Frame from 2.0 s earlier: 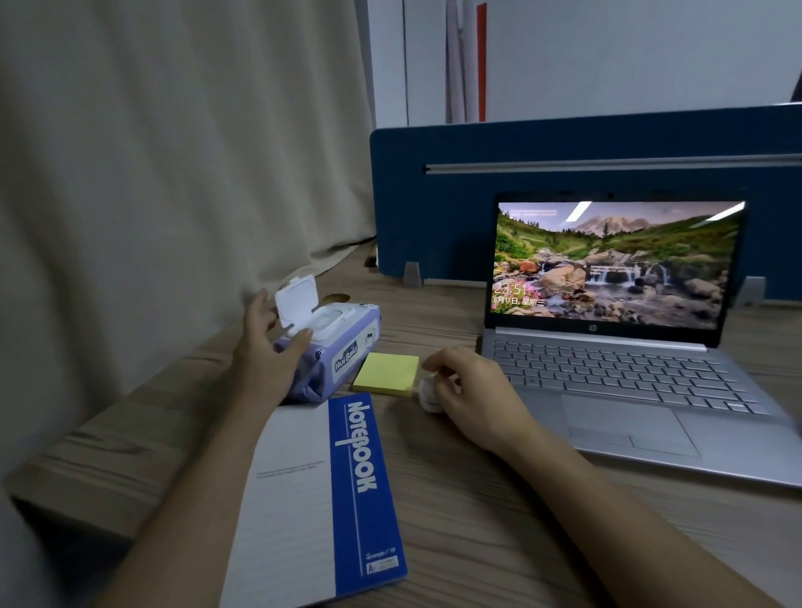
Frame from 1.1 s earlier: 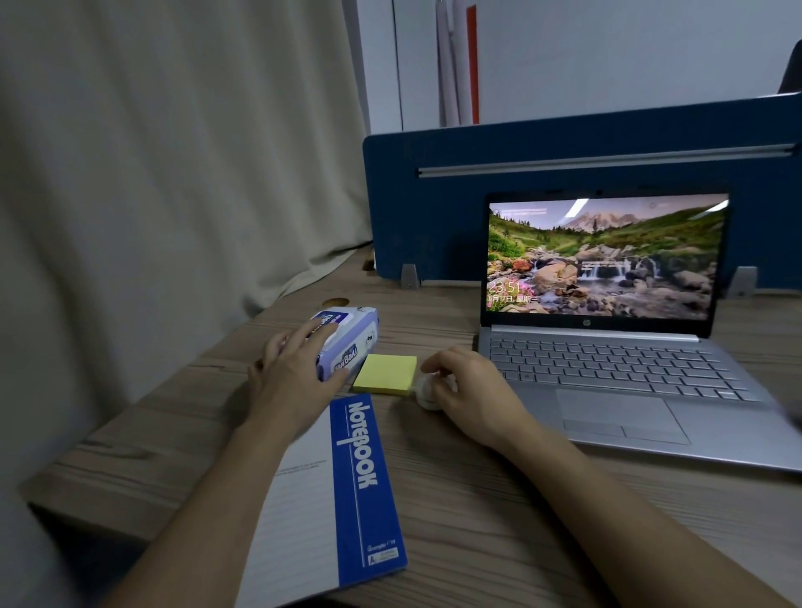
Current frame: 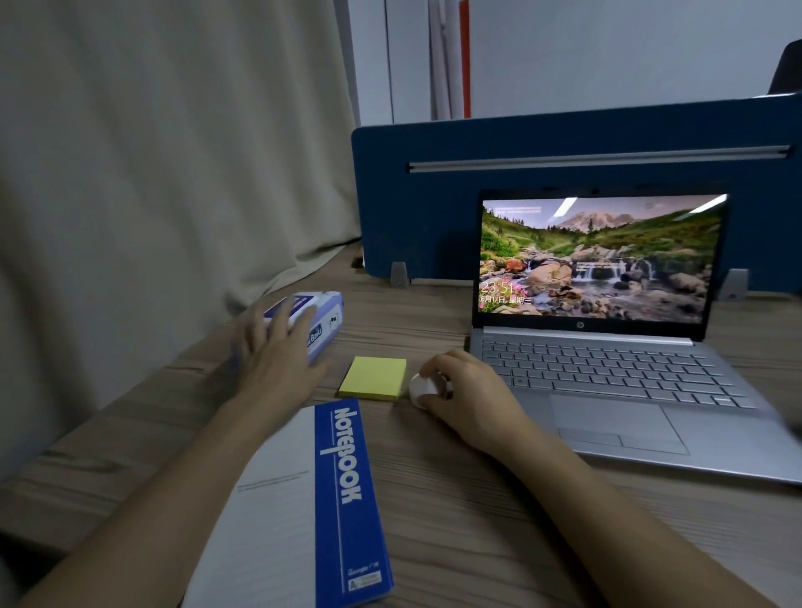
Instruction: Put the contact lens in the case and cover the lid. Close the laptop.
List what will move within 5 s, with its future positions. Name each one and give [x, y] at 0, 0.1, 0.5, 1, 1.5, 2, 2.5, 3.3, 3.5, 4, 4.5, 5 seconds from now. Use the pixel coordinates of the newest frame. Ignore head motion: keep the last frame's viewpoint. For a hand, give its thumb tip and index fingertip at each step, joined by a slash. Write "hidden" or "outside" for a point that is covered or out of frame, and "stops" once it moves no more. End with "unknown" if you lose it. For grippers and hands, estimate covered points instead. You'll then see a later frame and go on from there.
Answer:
yellow sticky note pad: [373, 377] [373, 377] [383, 372] hidden hidden hidden hidden [341, 366] stops
silver HP laptop: [594, 343] [594, 343] [594, 343] [594, 343] [594, 343] [593, 331] [625, 349] [634, 394] [625, 396] [606, 366] [581, 322] [576, 314]
left hand: [334, 354]/[311, 304] [374, 369]/[357, 320] [393, 383]/[386, 351] [388, 358]/[390, 325] [513, 256]/[507, 214] [531, 214]/[526, 177] [551, 247]/[536, 219] [563, 417]/[541, 373] [564, 438]/[542, 388] [547, 398]/[539, 359] [530, 347]/[528, 319] [529, 336]/[523, 311]
right hand: [418, 391]/[420, 368] [418, 393]/[420, 368] [428, 386]/[432, 367] [447, 351]/[456, 339] [599, 225]/[617, 185] [607, 217]/[628, 177] [658, 224]/[661, 226] [668, 441]/[660, 404] [650, 450]/[650, 412] [619, 413]/[625, 380] [591, 355]/[597, 337] [583, 343]/[589, 325]

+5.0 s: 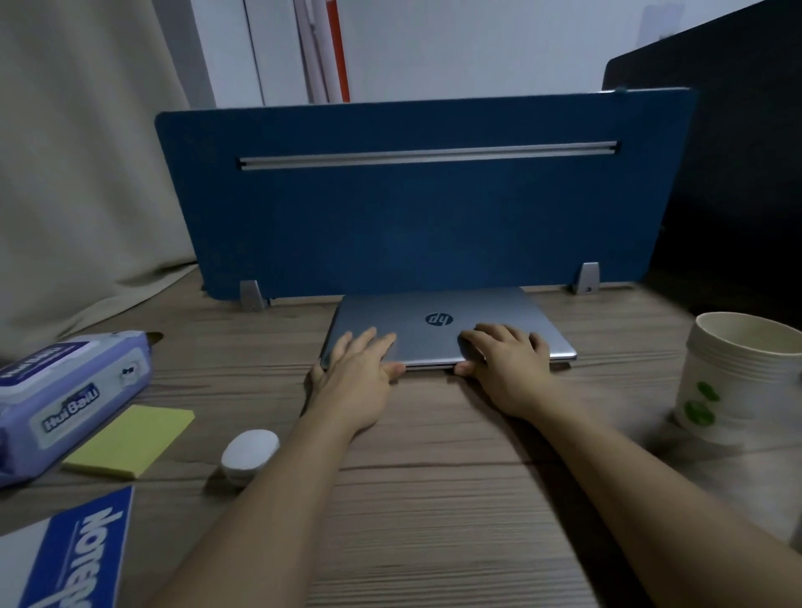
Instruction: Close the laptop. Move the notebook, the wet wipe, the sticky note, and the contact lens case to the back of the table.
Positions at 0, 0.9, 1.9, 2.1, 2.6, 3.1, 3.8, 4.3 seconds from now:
yellow sticky note pad: [132, 440] [132, 440] [132, 440] [132, 440] [132, 440] [132, 440] [132, 440] [177, 410]
blue and white notebook: [63, 562] [63, 562] [121, 602] [175, 585] [286, 504] [266, 515] [250, 430] [253, 385]
white contact lens case: [249, 456] [249, 456] [250, 460] [256, 455] [460, 406] stops
left hand: [396, 357]/[390, 327] [374, 497]/[379, 418] outside/[32, 544] outside/[110, 517] [272, 497]/[248, 444] [230, 527]/[225, 453] [181, 518]/[181, 462] [186, 448]/[186, 422]
right hand: [453, 358]/[460, 336] [455, 496]/[465, 445] [208, 502]/[259, 411] [230, 473]/[259, 432] [434, 422]/[451, 381] outside/[302, 488] [280, 498]/[306, 448] [279, 428]/[293, 405]

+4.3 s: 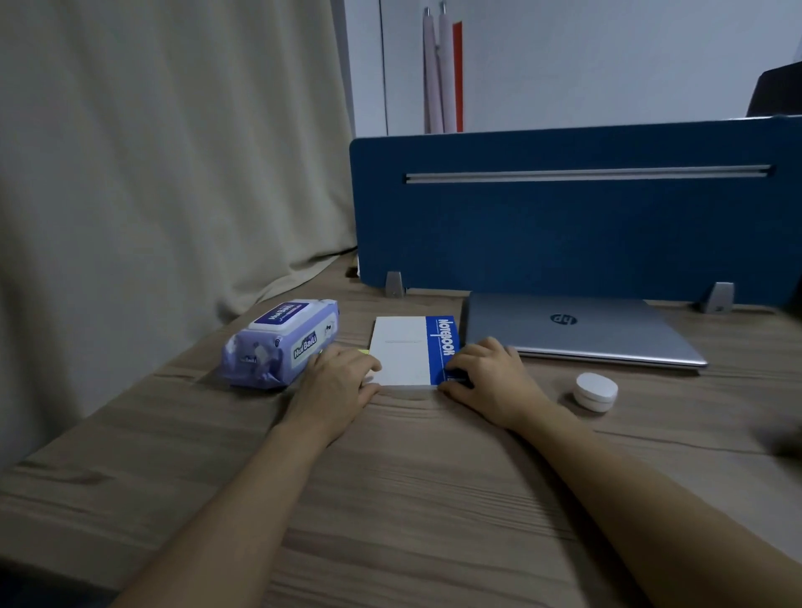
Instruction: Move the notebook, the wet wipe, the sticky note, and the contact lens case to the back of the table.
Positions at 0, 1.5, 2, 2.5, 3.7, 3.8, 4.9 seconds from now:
purple wet wipe pack: [281, 341] [281, 341] [285, 338] [307, 329] [369, 297] stops
yellow sticky note pad: [365, 359] [379, 386] [371, 397] [371, 397] [371, 397] [371, 397] [414, 359]
blue and white notebook: [414, 350] [427, 322] stops
left hand: [376, 385]/[376, 367] [394, 394]/[376, 354] [294, 384]/[237, 340] [310, 357]/[260, 317] [358, 335]/[355, 330] [367, 356]/[365, 348] [413, 391]/[406, 316]
right hand: [441, 382]/[446, 369] [449, 371]/[460, 356] [443, 390]/[451, 373] [444, 354]/[453, 338] [440, 355]/[442, 344] [444, 363]/[444, 350] [433, 377]/[433, 347]

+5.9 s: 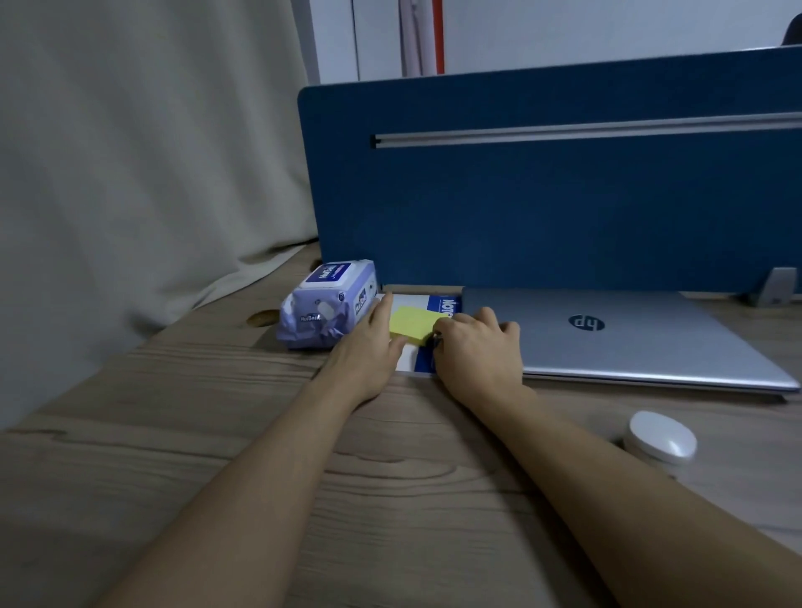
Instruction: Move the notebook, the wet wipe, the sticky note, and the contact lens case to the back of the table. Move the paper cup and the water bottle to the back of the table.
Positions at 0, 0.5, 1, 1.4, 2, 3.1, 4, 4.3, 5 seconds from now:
white contact lens case: [660, 441] [660, 441] [655, 441] [567, 429] [400, 376] [402, 357] [402, 346] stops
left hand: [402, 331]/[386, 287] [407, 391]/[394, 334] [424, 469]/[419, 404] [383, 434]/[380, 385] [366, 372]/[382, 340] [388, 369]/[383, 353] [546, 478]/[553, 449] outside outside
right hand: [449, 338]/[443, 339] [486, 382]/[483, 363] [662, 479]/[675, 443] [566, 448]/[585, 432] [432, 366]/[427, 354] [426, 354]/[433, 347] [690, 461]/[675, 431] outside outside

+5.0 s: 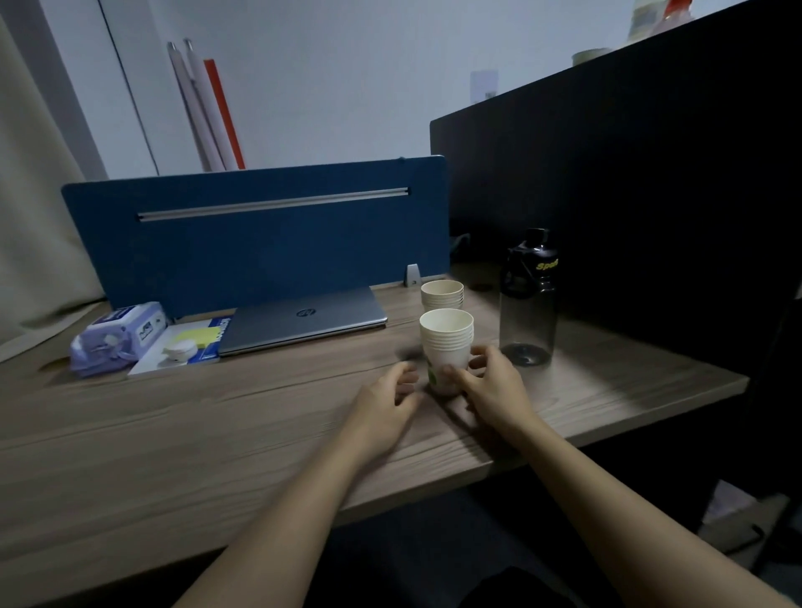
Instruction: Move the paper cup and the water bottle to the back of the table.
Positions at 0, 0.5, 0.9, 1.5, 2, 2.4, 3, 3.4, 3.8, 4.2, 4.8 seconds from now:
stack of white paper cups: [446, 350] [438, 321] [444, 258] [442, 270] [420, 286] [400, 275] [381, 257] stops
stack of white paper cups: [441, 298] [441, 298] [441, 298] [441, 298] [420, 318] [402, 304] [383, 280] stops
dark translucent water bottle: [529, 301] [529, 301] [529, 301] [529, 301] [529, 301] [529, 301] [529, 301] [529, 301] [529, 301] [529, 301] [500, 295]
left hand: [420, 394]/[417, 369] [422, 365]/[421, 328] [429, 305]/[423, 269] [423, 304]/[425, 279] [370, 327]/[375, 300] [353, 330]/[354, 313] [358, 329]/[357, 311] [354, 331]/[353, 313] [371, 345]/[370, 325] [402, 381]/[407, 358] [383, 368]/[388, 344]
right hand: [444, 366]/[464, 353] [436, 343]/[447, 329] [440, 288]/[455, 271] [440, 301]/[461, 280] [418, 327]/[431, 316] [402, 312]/[414, 307] [386, 290]/[397, 288] [392, 292]/[398, 289] [419, 317]/[420, 314] [494, 340]/[491, 343] [493, 334]/[522, 317]

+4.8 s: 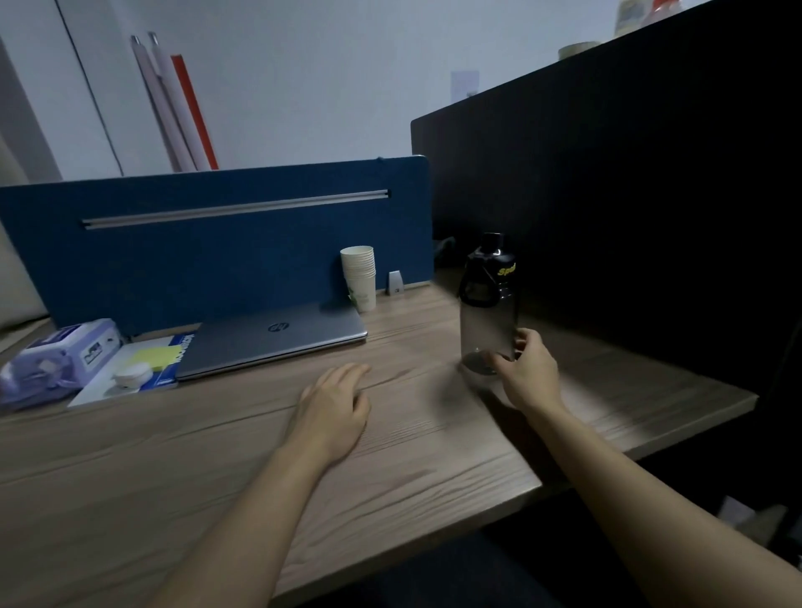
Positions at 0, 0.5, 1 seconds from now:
dark translucent water bottle: [489, 307] [422, 285] [398, 267]
left hand: [362, 392]/[367, 365] [341, 352]/[343, 331] [347, 344]/[348, 322]
right hand: [482, 350]/[513, 330] [420, 322]/[441, 305] [399, 299]/[414, 287]

